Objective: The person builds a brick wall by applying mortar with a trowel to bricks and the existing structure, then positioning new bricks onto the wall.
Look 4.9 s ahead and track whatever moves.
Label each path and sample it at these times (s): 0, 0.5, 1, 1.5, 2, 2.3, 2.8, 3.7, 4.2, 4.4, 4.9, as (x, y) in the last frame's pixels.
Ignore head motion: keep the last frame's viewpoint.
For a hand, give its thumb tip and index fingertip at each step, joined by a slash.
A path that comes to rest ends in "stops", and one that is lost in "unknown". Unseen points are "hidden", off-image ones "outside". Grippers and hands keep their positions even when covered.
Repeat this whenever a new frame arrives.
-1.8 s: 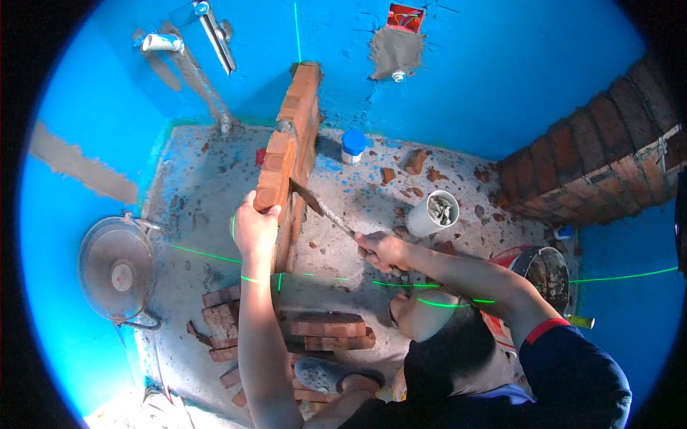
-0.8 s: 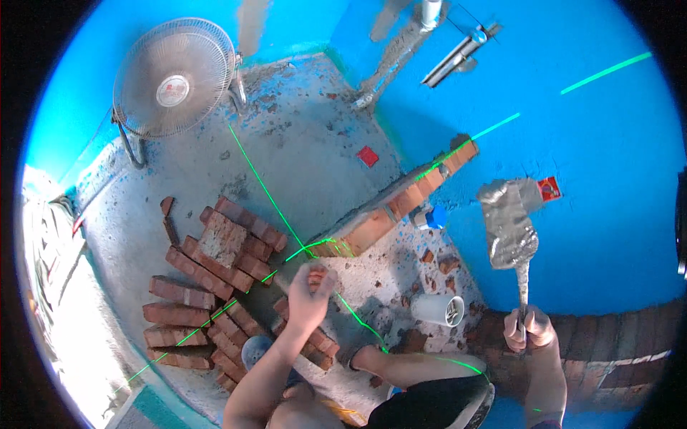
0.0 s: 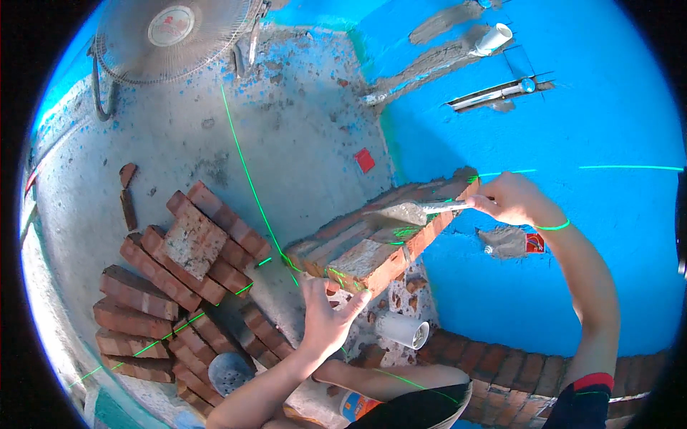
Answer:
long metal brick trowel with dark handle: (421, 211) (406, 232) (431, 180) (440, 184) (407, 197) (379, 212) (361, 220) (371, 233) (528, 385) (506, 425) outside
left hand: (364, 296)/(336, 289) (366, 295)/(338, 289) (366, 295)/(336, 288) (366, 296)/(335, 290) (367, 297)/(333, 291) (370, 295)/(334, 291) (374, 293)/(347, 315) (362, 320)/(337, 336) (360, 368)/(347, 362) (322, 349)/(318, 341) (212, 316)/(212, 302)
right hand: (473, 204)/(482, 209) (464, 211)/(484, 218) (466, 169)/(485, 178) (469, 174)/(487, 180) (443, 183)/(465, 187) (421, 194)/(449, 199) (407, 199)/(436, 203) (432, 224)/(457, 248) (514, 418)/outside outside outside

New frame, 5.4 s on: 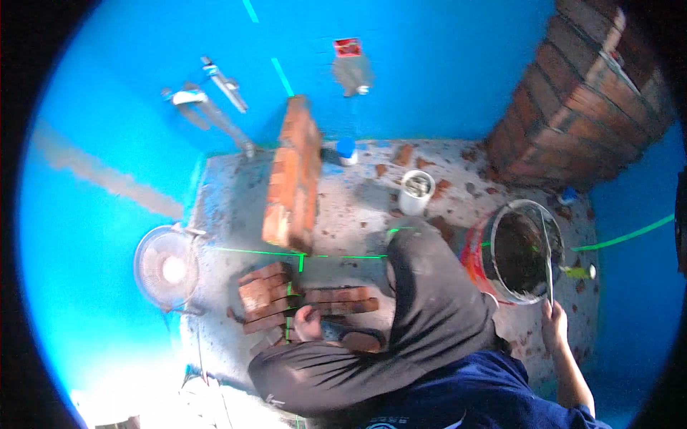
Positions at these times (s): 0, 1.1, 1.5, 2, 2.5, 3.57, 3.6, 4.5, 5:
long metal brick trowel with dark handle: (549, 263) (336, 158) (323, 158) (333, 146) (268, 138) (282, 133) (283, 133) (275, 169) (263, 190)
left hand: (316, 312)/(310, 307) (314, 283)/(313, 286) (325, 293)/(322, 292) (320, 282)/(318, 283) (325, 284)/(321, 283) (326, 287)/(321, 285) (325, 287)/(320, 285) (325, 285)/(319, 284) (328, 287)/(325, 286)
right hand: (546, 302)/(543, 311) (373, 180)/(381, 176) (351, 173)/(362, 170) (366, 164)/(377, 166) (267, 116)/(270, 113) (278, 111)/(279, 105) (279, 111)/(280, 105) (268, 148)/(273, 143) (255, 163)/(257, 155)

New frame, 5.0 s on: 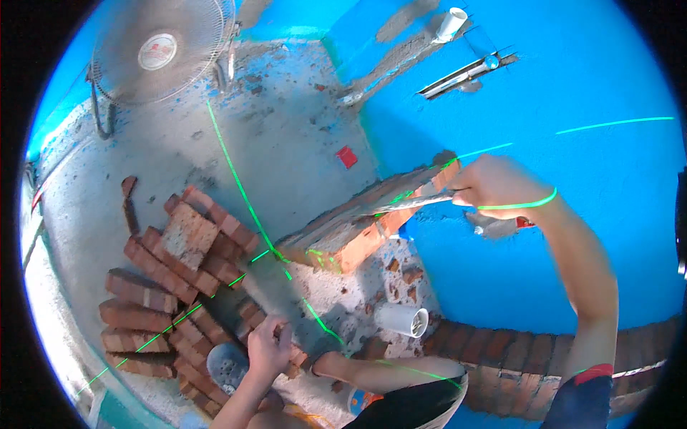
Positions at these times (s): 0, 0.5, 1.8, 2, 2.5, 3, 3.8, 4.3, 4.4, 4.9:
long metal brick trowel with dark handle: (406, 204) (456, 275) (403, 286) (404, 285) (413, 276) (394, 290) (389, 286) (432, 240) stops
left hand: (288, 330)/(284, 324) (282, 296)/(276, 283) (314, 267)/(306, 243) stops
right hand: (460, 198)/(465, 194) (469, 352)/(455, 355) (416, 358)/(409, 357) (417, 354)/(412, 342) (422, 351)/(418, 341) (416, 365)/(416, 336) (417, 360)/(415, 335) (445, 301)/(442, 281) stops

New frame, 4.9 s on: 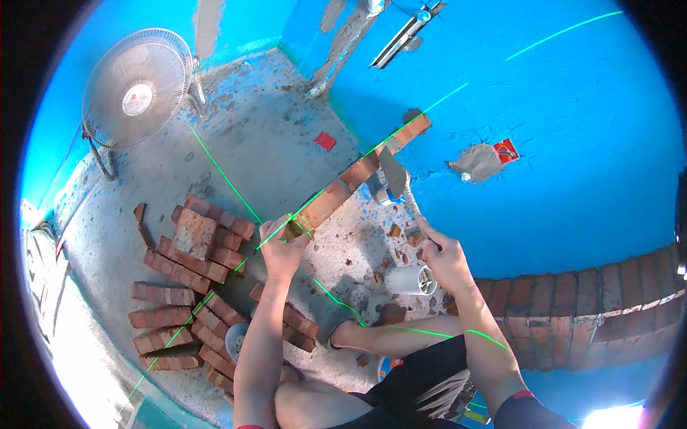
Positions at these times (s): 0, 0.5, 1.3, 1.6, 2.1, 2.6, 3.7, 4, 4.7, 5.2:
long metal brick trowel with dark handle: (403, 189) (403, 191) (403, 190) (401, 188) (404, 187) (407, 189) (480, 192) (554, 273) (446, 309) (193, 323)
green-handled mortar trowel: (470, 414) (470, 414) (470, 414) (470, 414) (470, 414) (470, 414) (470, 414) (470, 414) (470, 414) (448, 405)
left hand: (306, 235)/(294, 217) (303, 236)/(291, 218) (316, 224)/(298, 205) (317, 224)/(300, 205) (318, 224)/(301, 204) (317, 225)/(298, 204) (258, 249)/(240, 233) (207, 317)/(220, 329) (254, 383)/(263, 363) (180, 334)/(192, 347)
right hand: (429, 243)/(422, 223) (428, 245)/(421, 225) (425, 246)/(417, 221) (425, 245)/(420, 221) (432, 242)/(424, 221) (433, 240)/(425, 219) (484, 246)/(470, 241) (541, 326)/(531, 315) (453, 387)/(457, 383) (453, 419)/(453, 417)

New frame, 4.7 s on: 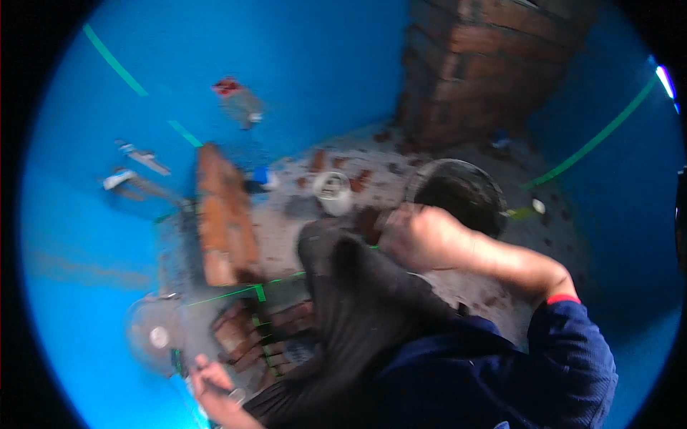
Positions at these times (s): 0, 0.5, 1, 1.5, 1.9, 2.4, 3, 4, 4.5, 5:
long metal brick trowel with dark handle: (200, 290) (192, 366) (200, 369) (206, 350) (202, 365) (194, 356) hidden hidden hidden (212, 339)
green-handled mortar trowel: (510, 214) (509, 220) (457, 216) (457, 218) (472, 212) (247, 161) (221, 153) (237, 165) (249, 190) (443, 155)
left hand: (200, 369)/(200, 361) (195, 373)/(197, 373) (208, 359)/(209, 367) (206, 362)/(209, 374) (197, 376)/(203, 385) (206, 379)/(208, 380) unknown
right hand: (397, 253)/(407, 241) (527, 230)/(527, 227) (474, 232)/(469, 229) (488, 225)/(492, 217) (520, 224)/(526, 222) (297, 185)/(296, 185) (241, 177)/(245, 169) (267, 190)/(267, 179) (277, 216)/(277, 199) (468, 202)/(476, 192)

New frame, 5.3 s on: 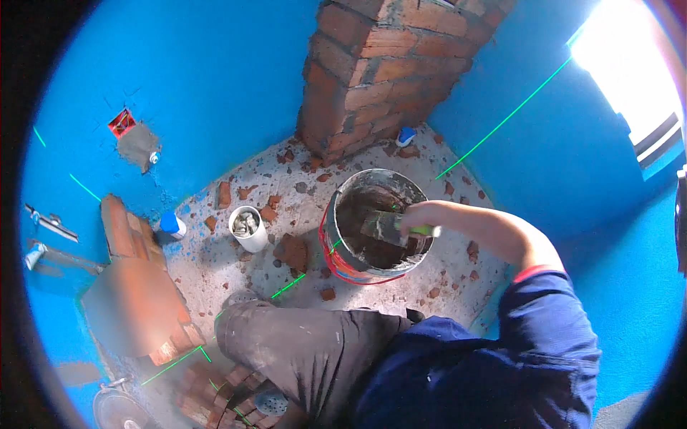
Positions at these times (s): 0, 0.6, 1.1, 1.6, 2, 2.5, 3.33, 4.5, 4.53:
green-handled mortar trowel: (391, 227) (371, 222) (310, 205) (137, 237) (150, 241) (164, 249) (210, 253) (353, 232) (353, 231)
right hand: (403, 235)/(412, 236) (389, 234)/(395, 238) (356, 253)/(344, 248) (161, 273)/(160, 260) (170, 275)/(166, 258) (198, 269)/(192, 258) (230, 289)/(230, 277) (371, 237)/(376, 238) (365, 237)/(372, 238)

